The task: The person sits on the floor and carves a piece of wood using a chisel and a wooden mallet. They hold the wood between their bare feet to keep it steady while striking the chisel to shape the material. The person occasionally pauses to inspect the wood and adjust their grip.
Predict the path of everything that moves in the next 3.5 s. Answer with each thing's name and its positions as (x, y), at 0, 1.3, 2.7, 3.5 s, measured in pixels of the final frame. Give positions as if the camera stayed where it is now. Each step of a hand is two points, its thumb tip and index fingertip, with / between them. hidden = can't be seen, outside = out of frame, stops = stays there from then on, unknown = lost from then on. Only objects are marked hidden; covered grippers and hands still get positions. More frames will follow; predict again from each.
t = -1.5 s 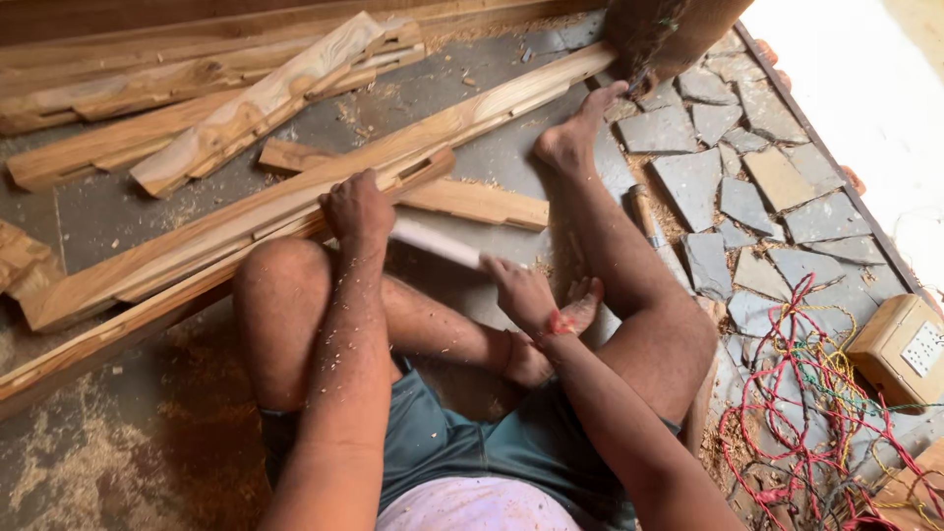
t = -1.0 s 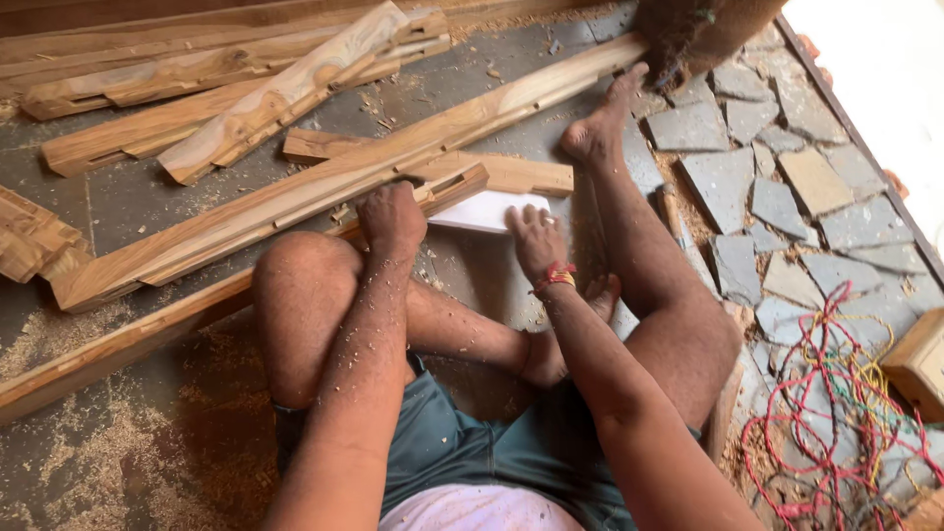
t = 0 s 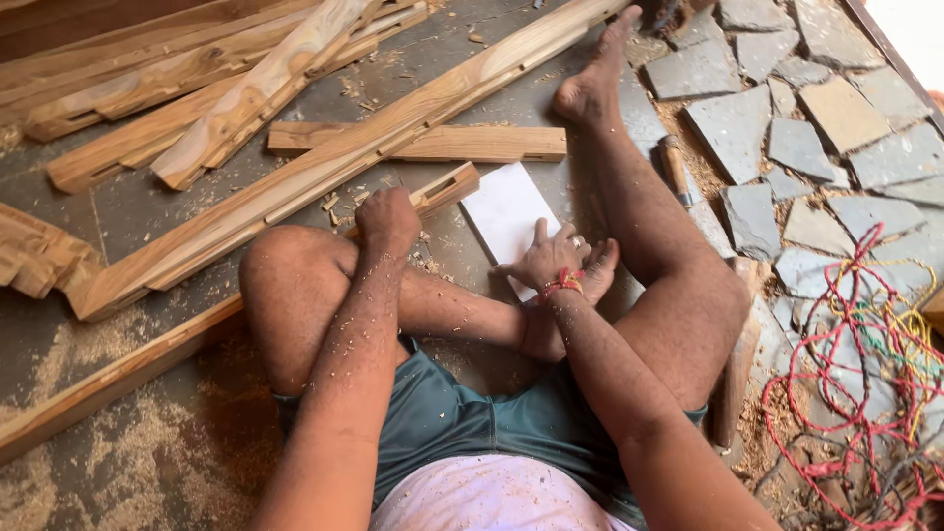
white rectangular pad: (513, 226) (489, 245) stops
long wooden rail with slotted end: (218, 322) (189, 364) stops
short wooden plank with tenon: (21, 246) (21, 246) (199, 143) (391, 130)
left hand: (405, 208)/(403, 206) (345, 216)/(336, 179) (332, 238)/(313, 200) (414, 199)/(400, 158)
right hand: (490, 271)/(540, 229) (530, 254)/(541, 222) (415, 207)/(421, 115) (420, 239)/(417, 192)

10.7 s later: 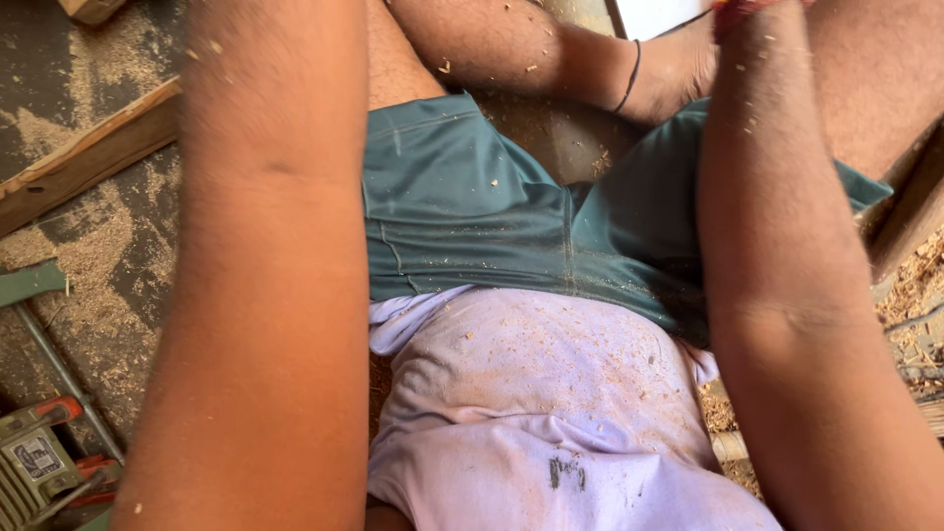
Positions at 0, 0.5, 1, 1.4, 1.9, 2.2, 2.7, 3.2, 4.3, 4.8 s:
short wooden plank with tenon: hidden hidden hidden hidden outside outside outside (542, 6) outside outside

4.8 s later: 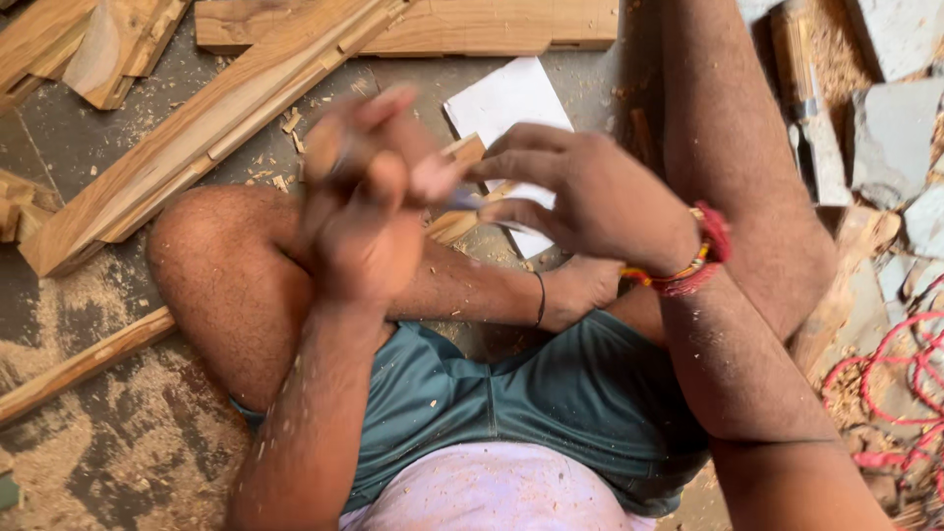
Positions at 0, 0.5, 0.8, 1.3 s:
wood-handled chisel: (398, 174) (366, 205) (375, 211) (375, 215)
wooden mallet: (833, 292) (833, 292) (826, 276) outside
left hand: (391, 183)/(381, 125) (385, 213)/(365, 198) (412, 209)/(384, 195) (417, 203)/(393, 192)
right hand: (520, 199)/(510, 154) (826, 306)/(879, 292) (791, 319)/(848, 296) (849, 220)/outside

